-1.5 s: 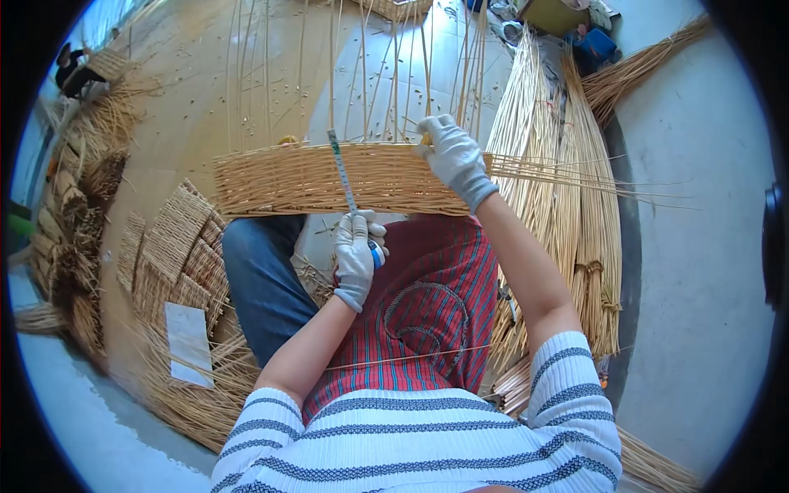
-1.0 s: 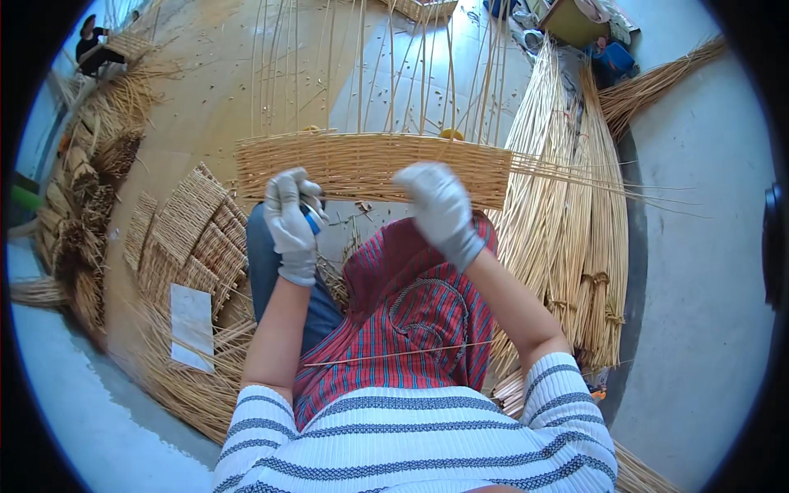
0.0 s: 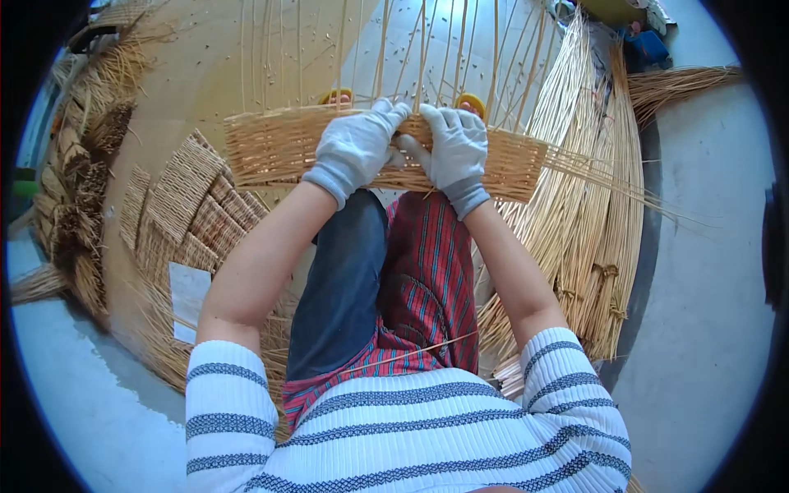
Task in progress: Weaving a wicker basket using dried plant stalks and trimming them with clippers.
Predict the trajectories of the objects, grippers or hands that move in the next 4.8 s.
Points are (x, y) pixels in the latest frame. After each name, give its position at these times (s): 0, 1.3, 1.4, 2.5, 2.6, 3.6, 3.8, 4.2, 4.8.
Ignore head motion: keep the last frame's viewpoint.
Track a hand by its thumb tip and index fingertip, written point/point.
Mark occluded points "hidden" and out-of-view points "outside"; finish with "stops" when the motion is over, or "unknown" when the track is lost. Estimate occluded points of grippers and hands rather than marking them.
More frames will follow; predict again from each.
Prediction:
partly woven wicker basket: (387, 150) (390, 149) (390, 149) (369, 147) stops
blue and white tape measure: hidden hidden hidden (351, 224) (352, 223) (339, 200) stops
left hand: (392, 150)/(399, 109) (449, 248)/(435, 202) (443, 251)/(429, 205) (336, 178)/(352, 181) (337, 177)/(352, 180) (334, 186)/(347, 183) stops
right hand: (402, 140)/(426, 108) (418, 259)/(411, 246) (412, 263)/(405, 251) (319, 85)/(312, 92) (315, 88)/(311, 93) (313, 95)/(310, 92) (316, 94)/(312, 91) (313, 95)/(310, 85) (312, 100)/(311, 91)

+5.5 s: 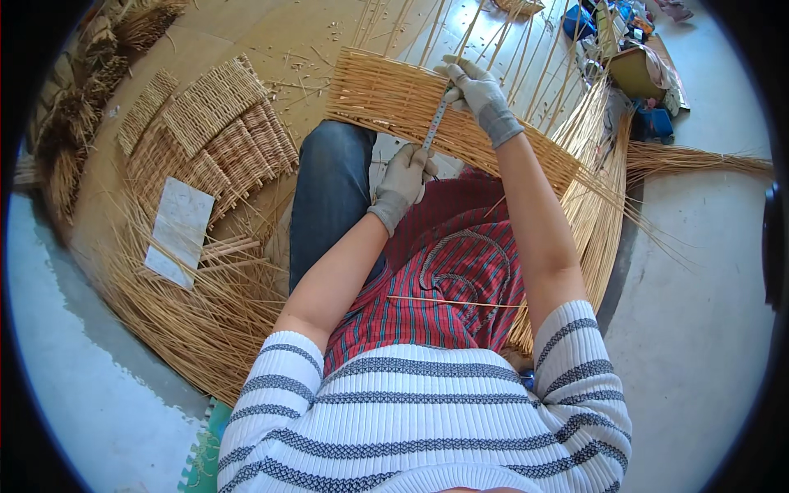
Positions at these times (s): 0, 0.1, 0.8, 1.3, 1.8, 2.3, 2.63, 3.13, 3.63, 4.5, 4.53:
blue and white tape measure: (422, 163) (422, 163) (431, 168) (442, 194) (439, 196) (441, 197) (459, 206) (459, 206) (451, 205) (571, 167) (583, 167)
left hand: (422, 150)/(432, 155) (422, 150)/(431, 156) (432, 154)/(441, 159) (446, 158)/(454, 164) (446, 158)/(453, 163) (444, 159)/(454, 164) (466, 168)/(473, 174) (466, 168)/(473, 174) (458, 168)/(465, 173) (364, 58)/(363, 54) (341, 38)/(338, 34)
right hand: (452, 66)/(446, 60) (452, 66)/(446, 59) (478, 60)/(481, 54) (474, 81)/(467, 75) (475, 80)/(467, 72) (473, 84)/(468, 78) (503, 85)/(501, 80) (497, 92)/(489, 87) (514, 107)/(517, 94) (552, 179)/(544, 173) (568, 173)/(561, 169)

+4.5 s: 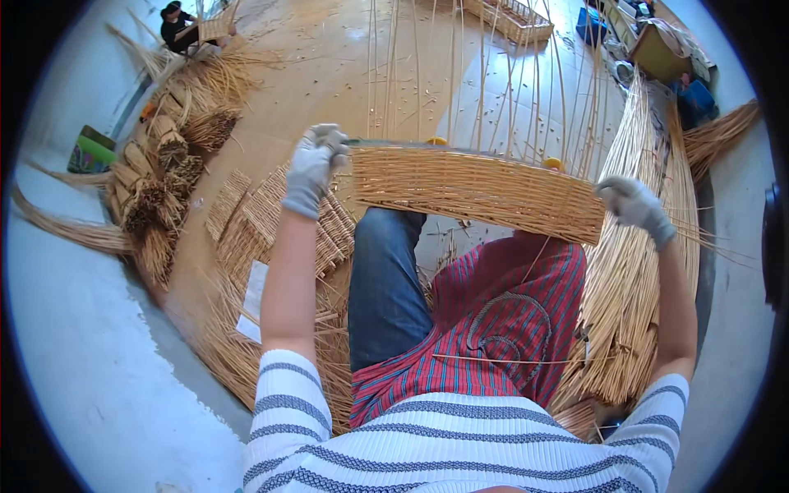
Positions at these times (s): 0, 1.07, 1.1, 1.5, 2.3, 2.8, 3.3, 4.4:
partly woven wicker basket: (477, 189) (477, 189) (477, 189) (477, 189) (477, 189) (477, 189) (477, 189) (481, 170)
blue and white tape measure: (604, 191) (610, 191) (610, 191) (611, 186) (525, 376) (522, 377) (518, 378) (539, 358)
short loose wicker stalk: (503, 360) (503, 360) (503, 360) (503, 360) (503, 360) (520, 330) hidden hidden
left hand: (352, 140)/(350, 137) (335, 136)/(327, 135) (335, 135)/(327, 135) (334, 133)/(327, 135) (513, 251)/(518, 247) (427, 333)/(447, 328) (275, 346)/(277, 348) (582, 176)/(576, 152)
right hand: (600, 201)/(592, 200) (605, 191)/(606, 190) (605, 192)/(606, 190) (610, 187)/(606, 185) (527, 362)/(519, 349) (505, 360)/(504, 351) (499, 383)/(518, 360) (530, 353)/(537, 347)

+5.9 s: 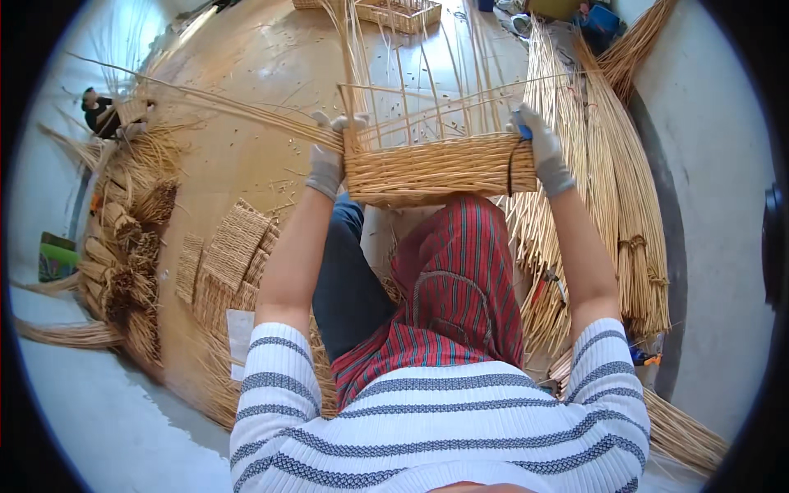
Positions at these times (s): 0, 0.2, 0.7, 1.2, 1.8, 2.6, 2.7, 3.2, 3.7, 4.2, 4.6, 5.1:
partly woven wicker basket: (439, 168) (446, 165) (447, 174) (437, 184) (417, 159) (400, 142) (400, 144) (401, 139) (409, 132) stops
blue and white tape measure: (523, 127) (528, 123) (536, 139) (535, 163) (492, 125) (479, 325) stops
brown wooden-handled hand tool: hidden hidden hidden hidden hidden hidden (500, 314) (506, 278) (512, 235) (516, 181) (632, 39) (448, 122)
left hand: (325, 110)/(357, 117) (335, 112)/(366, 120) (337, 134)/(364, 132) (323, 150)/(348, 145) (337, 179)/(323, 160) (291, 156)/(301, 128) (283, 154)/(298, 127) (294, 167)/(310, 141) (304, 157)/(321, 133) (312, 138)/(331, 117) (331, 147)/(334, 123) (329, 142)/(337, 120)
right hand: (533, 102)/(519, 110) (536, 108)/(519, 115) (548, 129)/(522, 134) (546, 151)/(520, 152) (491, 112)/(482, 116) (518, 287)/(512, 284) (517, 295)/(513, 297) (479, 316)/(481, 316) (472, 303)/(478, 306) (518, 196)/(520, 185) (571, 114)/(558, 104) (497, 136)/(493, 130)

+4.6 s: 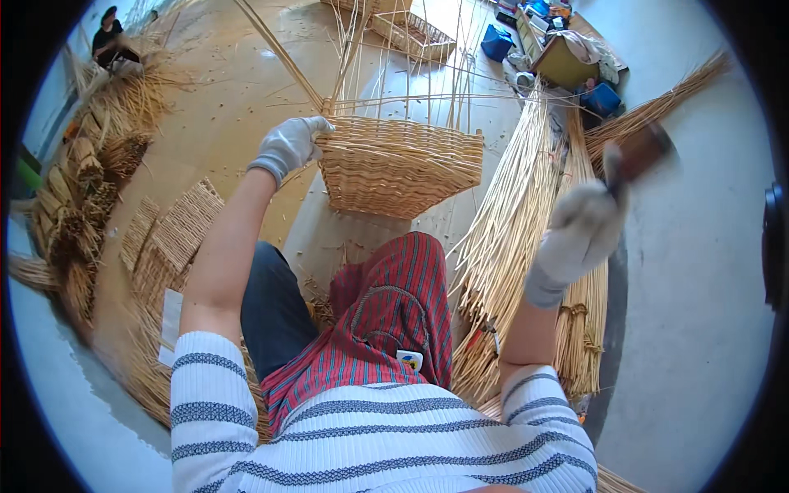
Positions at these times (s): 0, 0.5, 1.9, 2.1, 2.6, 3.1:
partly woven wicker basket: (399, 163) (398, 163) (382, 213) (392, 204) (396, 198) (379, 234)
brown wooden-handled hand tool: (639, 155) (435, 168) (322, 157) (462, 113) hidden hidden
left hand: (313, 158)/(323, 135) (313, 152)/(327, 132) (313, 222)/(323, 209) (305, 217)/(323, 193) (308, 210)/(321, 185) (308, 257)/(312, 239)
right hand: (556, 198)/(548, 188) (475, 192)/(473, 186) (402, 122)/(390, 119) (473, 160)/(461, 156) (486, 309)/(483, 314) (390, 267)/(376, 255)

